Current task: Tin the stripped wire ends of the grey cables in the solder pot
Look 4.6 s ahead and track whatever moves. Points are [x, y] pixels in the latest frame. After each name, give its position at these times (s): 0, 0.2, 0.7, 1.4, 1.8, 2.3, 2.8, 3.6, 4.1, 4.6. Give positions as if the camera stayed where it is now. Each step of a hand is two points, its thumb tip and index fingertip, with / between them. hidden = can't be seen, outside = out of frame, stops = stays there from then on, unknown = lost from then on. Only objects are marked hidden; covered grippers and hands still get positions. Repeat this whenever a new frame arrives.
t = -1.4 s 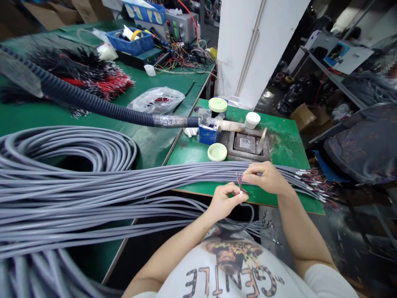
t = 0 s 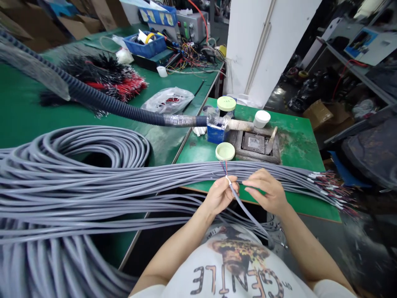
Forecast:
grey cable with stripped wire ends: [238, 199] [238, 201] [294, 152] [267, 144] [282, 139] [283, 142] [279, 143] [252, 204] [253, 209] [255, 217]
left hand: [228, 180]/[236, 179] [228, 177]/[235, 176] [229, 185]/[232, 178] [226, 179]/[229, 174] [226, 179]/[228, 175] [226, 179]/[229, 175] [226, 178]/[228, 175] [246, 183]/[253, 192] [248, 189]/[256, 198] [248, 189]/[256, 197]
right hand: [249, 189]/[242, 185] [242, 197]/[231, 194] [248, 135]/[242, 136] [227, 132]/[229, 138] [242, 125]/[241, 130] [265, 124]/[264, 127] [262, 125]/[262, 128] [260, 213]/[246, 213] [262, 220]/[248, 218] [258, 213]/[253, 207]

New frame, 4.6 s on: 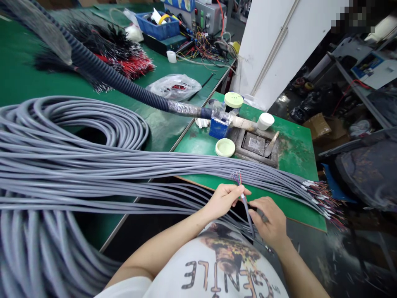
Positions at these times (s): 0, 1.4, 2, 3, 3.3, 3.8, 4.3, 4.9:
grey cable with stripped wire ends: [248, 215] [255, 203] [258, 206] [272, 183] [272, 184] [297, 211] [283, 243] hidden
left hand: [245, 187]/[251, 196] [246, 181]/[244, 182] [251, 179]/[248, 181] [242, 175]/[245, 175] [242, 175]/[245, 174] unknown
right hand: [251, 213]/[247, 206] [251, 204]/[249, 192] [252, 184]/[250, 179] [258, 143]/[260, 145] [257, 143]/[260, 145] [323, 190]/[323, 196] [292, 235]/[288, 230] [278, 218]/[269, 218]

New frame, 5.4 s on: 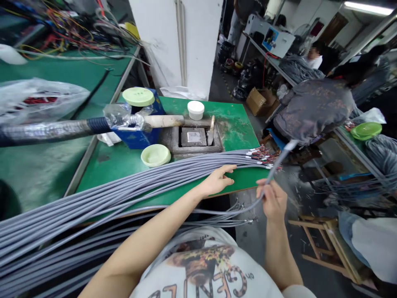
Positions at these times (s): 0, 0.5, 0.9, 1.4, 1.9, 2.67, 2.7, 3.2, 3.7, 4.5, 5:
grey cable with stripped wire ends: [268, 180] [211, 198] [208, 192] [206, 195] [207, 196] [208, 195] [208, 195] [208, 188] [212, 183] [231, 170] [232, 169]
left hand: [235, 181]/[239, 168] [205, 184]/[210, 189] [190, 179]/[192, 182] [186, 180]/[189, 182] [185, 181]/[187, 181] [192, 178]/[191, 179] [191, 178]/[191, 179] [185, 181]/[187, 177] [183, 184]/[190, 179] stops
right hand: [265, 186]/[258, 183] [216, 204]/[216, 208] [214, 197]/[212, 200] [212, 199]/[210, 202] [212, 198]/[210, 200] [197, 176]/[200, 182] [197, 176]/[200, 182] [158, 146]/[169, 153] [153, 149]/[162, 150] [197, 128]/[203, 132] [198, 130]/[203, 133]

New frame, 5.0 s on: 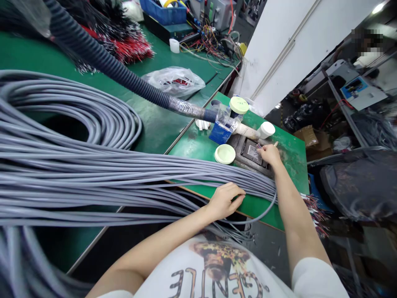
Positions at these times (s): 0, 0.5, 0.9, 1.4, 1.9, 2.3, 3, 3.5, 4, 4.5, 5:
grey cable with stripped wire ends: [273, 203] [269, 207] [260, 208] [268, 206] [273, 201] [272, 201] [262, 215] [246, 196] [255, 214] [254, 225] [247, 223]
left hand: [243, 197]/[246, 196] [244, 197]/[246, 197] [243, 197]/[246, 197] [243, 197]/[246, 196] [244, 198]/[246, 197] [244, 197]/[246, 197] [245, 183]/[244, 176] [238, 178]/[242, 180] [248, 192]/[253, 189] [258, 209]/[259, 207] [249, 206]/[250, 205]
right hand: [259, 150]/[260, 154] [244, 148]/[247, 155] [225, 149]/[229, 153] [243, 147]/[246, 153] [260, 149]/[262, 154] [259, 150]/[261, 154] [248, 175]/[252, 187] [244, 196]/[240, 201] [249, 195]/[246, 200] [259, 189]/[255, 190] [261, 187]/[257, 187]

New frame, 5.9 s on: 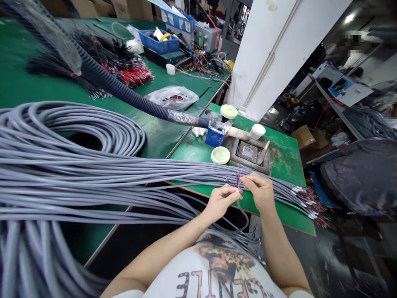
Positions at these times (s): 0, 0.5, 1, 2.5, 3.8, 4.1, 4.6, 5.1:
grey cable with stripped wire ends: [242, 210] [236, 204] [278, 187] [284, 149] [288, 170] [235, 197] [238, 213] [239, 217]
left hand: [240, 194]/[242, 196] [230, 182]/[235, 182] [226, 181]/[229, 180] [219, 181]/[222, 180] [220, 179]/[223, 180] [228, 181]/[235, 190] [233, 198]/[237, 205] [234, 200]/[237, 206]
right hand: [243, 179]/[240, 182] [247, 188]/[242, 181] [251, 165]/[245, 157] [253, 129]/[249, 132] [267, 154]/[261, 149] [245, 213]/[234, 211] [245, 224]/[238, 213] [239, 222]/[237, 220]

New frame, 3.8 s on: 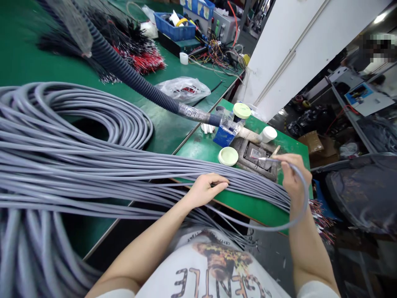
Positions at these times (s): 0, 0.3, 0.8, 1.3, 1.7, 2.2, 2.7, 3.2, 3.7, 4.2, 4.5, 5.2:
grey cable with stripped wire ends: [305, 185] [243, 207] [244, 224] [245, 227] [244, 229] [245, 230] [253, 236] [245, 245] hidden hidden hidden hidden
grey cable with stripped wire ends: hidden hidden hidden hidden hidden hidden [208, 185] [208, 185] [278, 213] [328, 244] [274, 227] [270, 220]
left hand: [228, 185]/[230, 185] [237, 188]/[242, 197] [241, 207]/[243, 214] [241, 210]/[243, 215] [241, 210]/[246, 209] [241, 210]/[246, 211] [256, 230]/[264, 220] [260, 210]/[260, 200] [271, 213]/[263, 213] [279, 213]/[279, 205] [279, 217]/[281, 212] [266, 210]/[263, 207]
right hand: [282, 165]/[276, 158] [252, 224]/[241, 223] [250, 236]/[245, 225] [244, 232]/[241, 230] [244, 236]/[242, 234] [243, 237]/[241, 234] [253, 241]/[252, 245] [256, 249]/[249, 244] [278, 221]/[270, 219] [352, 256]/[345, 246] [282, 243]/[278, 230] [268, 223]/[263, 220]

